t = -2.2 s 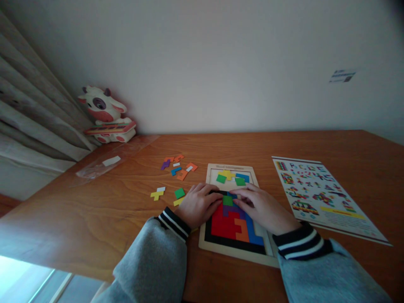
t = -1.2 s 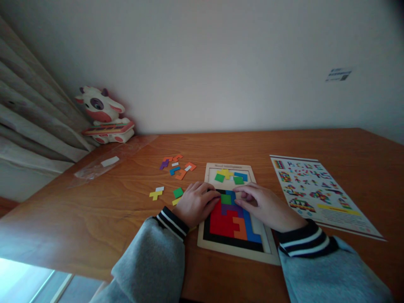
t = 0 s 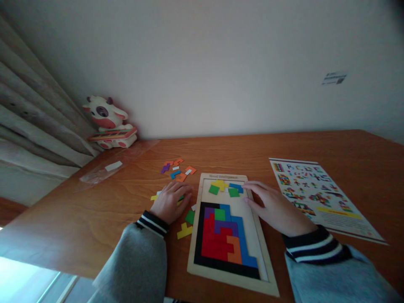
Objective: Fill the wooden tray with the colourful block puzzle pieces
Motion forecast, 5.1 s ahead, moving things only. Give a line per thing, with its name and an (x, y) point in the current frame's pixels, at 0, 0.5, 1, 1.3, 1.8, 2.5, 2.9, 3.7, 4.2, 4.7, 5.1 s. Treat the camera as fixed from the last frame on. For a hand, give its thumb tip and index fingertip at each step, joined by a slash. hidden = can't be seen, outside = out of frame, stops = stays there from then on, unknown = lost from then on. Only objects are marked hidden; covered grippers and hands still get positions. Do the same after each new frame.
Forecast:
blue L-shaped piece: (237, 187) (237, 187) (237, 187) (237, 187) (237, 187) (237, 187) (237, 187) (237, 187) (242, 192) stops
left hand: (189, 194)/(193, 189) (195, 222)/(193, 193) (193, 214)/(201, 207) (190, 219)/(193, 202) (194, 217)/(199, 205) (202, 246)/(207, 216) (213, 237)/(211, 201) (233, 267)/(235, 213) (221, 207)/(220, 189) (214, 189)/(218, 186) (216, 197)/(222, 194)
right hand: (248, 197)/(241, 188) (241, 202)/(232, 193) (250, 200)/(239, 190) (248, 199)/(241, 192) (240, 196)/(240, 192) (241, 196)/(239, 191) (241, 196)/(240, 191) (242, 196)/(239, 190) (241, 193)/(241, 186) (240, 195)/(240, 186) (241, 195)/(238, 190)

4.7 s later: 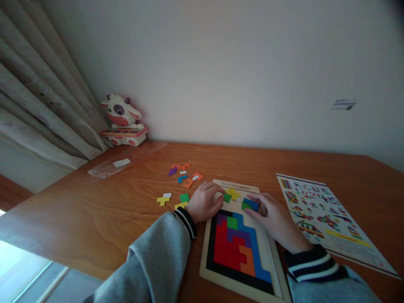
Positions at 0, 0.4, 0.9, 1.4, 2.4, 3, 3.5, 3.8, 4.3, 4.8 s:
blue L-shaped piece: (251, 204) (252, 206) (253, 211) (237, 207) (198, 183) stops
green square piece: (227, 198) (227, 198) (227, 198) (227, 198) (223, 200) (220, 198) (217, 194) (217, 194) (215, 193) (210, 186)
green square piece: (246, 206) (245, 204) (244, 208) (227, 199) (194, 182) stops
small yellow T-shaped piece: (231, 192) (231, 192) (231, 192) (231, 192) (231, 192) (231, 192) (231, 192) (231, 192) (231, 192) (221, 197)
small yellow block piece: (236, 195) (236, 195) (236, 195) (236, 195) (232, 195) (243, 209) (242, 204) (238, 200) (235, 196) (234, 198)
left hand: (223, 198)/(226, 195) (224, 206)/(230, 204) (231, 212)/(232, 204) (232, 209)/(230, 206) (223, 203)/(226, 194) (225, 205)/(224, 195) (224, 201)/(224, 191) (224, 199)/(223, 192) (223, 196)/(222, 190) (222, 196)/(222, 189)
right hand: (247, 207)/(247, 198) (248, 208)/(245, 202) (247, 210)/(245, 206) (234, 211)/(234, 205) (226, 200)/(228, 193) (237, 202)/(235, 195) (235, 202)/(237, 196) (232, 200)/(234, 199) (229, 198)/(229, 193) (228, 199)/(229, 196)

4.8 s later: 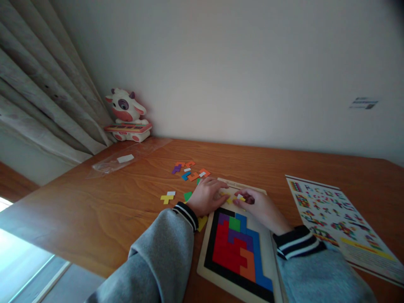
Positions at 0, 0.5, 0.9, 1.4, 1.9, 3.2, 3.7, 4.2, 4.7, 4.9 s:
small yellow T-shaped piece: (228, 198) (223, 195) (224, 196) (220, 188) hidden (218, 181) (219, 180) (219, 181) (208, 187) (208, 187)
small yellow block piece: (241, 199) (242, 196) (242, 195) (244, 193) (233, 191) hidden hidden hidden hidden hidden
left hand: (228, 196)/(229, 189) (230, 203)/(229, 194) (230, 203)/(230, 194) (225, 191)/(223, 185) (232, 197)/(233, 189) (215, 182)/(216, 181) (216, 183)/(217, 182) (217, 184)/(217, 183) (238, 206)/(240, 204) (235, 207)/(238, 205)
right hand: (235, 199)/(235, 197) (236, 196)/(235, 194) (237, 195)/(236, 193) (238, 192)/(238, 192) (234, 194)/(231, 189) (234, 210)/(231, 214) (243, 212)/(240, 212) (251, 224)/(251, 223) (246, 210)/(241, 199) (246, 212)/(241, 206)

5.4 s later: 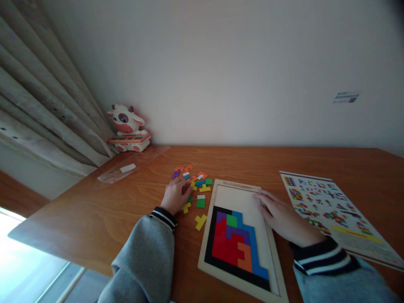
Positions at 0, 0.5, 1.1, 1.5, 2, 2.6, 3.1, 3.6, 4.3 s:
green square piece: (209, 181) (209, 181) (209, 181) (209, 181) (207, 185) (203, 192) stops
yellow T-shaped piece: (201, 222) (201, 222) (201, 222) (201, 222) (201, 222) (201, 222) (201, 222) (200, 219) (190, 240)
purple block piece: (175, 174) (178, 172) (176, 181) stops
orange block piece: (191, 179) (191, 179) (193, 186) (190, 188) (187, 190) (184, 193) stops
left hand: (191, 187)/(191, 185) (194, 185)/(189, 173) (195, 206)/(191, 183) (202, 202)/(202, 182) (209, 197)/(212, 190) (190, 203)/(189, 190) (176, 225)/(182, 213) (176, 221)/(183, 213) (177, 221)/(184, 216)
right hand: (261, 205)/(254, 197) (260, 202)/(252, 194) (265, 202)/(256, 194) (270, 207)/(256, 192) (267, 204)/(254, 192) (262, 207)/(255, 198) (252, 209)/(242, 203) (189, 252)/(190, 232) (190, 248)/(188, 246)

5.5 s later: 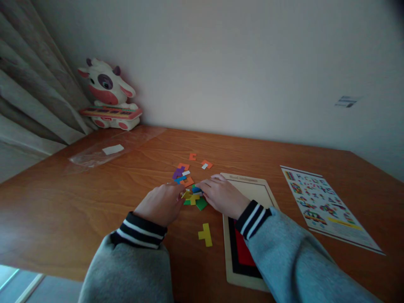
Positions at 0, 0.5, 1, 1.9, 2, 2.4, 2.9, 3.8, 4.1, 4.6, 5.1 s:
blue L-shaped piece: (196, 189) (256, 187) (299, 255) (295, 265) stops
small yellow block piece: (186, 195) (201, 187) (221, 184) (227, 197) (226, 197) (241, 207) (265, 219) (295, 236) (290, 235) (289, 231) (284, 225)
left hand: (181, 198)/(181, 201) (196, 190)/(194, 194) (220, 188)/(217, 187) (226, 198)/(224, 198) (226, 198)/(224, 198) (240, 211)/(236, 211) (259, 227)/(255, 222) (248, 219)/(246, 219) (247, 219)/(246, 219) (247, 219)/(245, 220) (245, 219)/(241, 219)
right hand: (203, 192)/(197, 189) (261, 190)/(252, 182) (299, 247)/(293, 248) (294, 242)/(298, 258) (293, 241)/(294, 252) (281, 230)/(276, 229) (274, 222)/(276, 227) (294, 226)/(282, 218) (291, 229)/(283, 229) (290, 227)/(278, 222) (288, 221)/(280, 216)

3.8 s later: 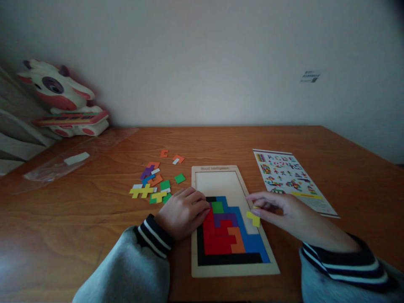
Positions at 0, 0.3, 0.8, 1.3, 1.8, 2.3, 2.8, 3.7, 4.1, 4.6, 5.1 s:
small yellow block piece: (254, 218) (250, 217) (251, 214) (248, 209) (247, 196) (235, 196) (236, 191) (236, 197) (232, 201) stops
right hand: (251, 208)/(245, 202) (249, 212)/(246, 212) (250, 210)/(243, 206) (249, 204)/(246, 201) (248, 196)/(247, 192) (242, 195)/(236, 188) (240, 196)/(236, 192) (239, 194)/(233, 193) (236, 197)/(230, 193) (236, 197)/(233, 197) (241, 202)/(236, 197)

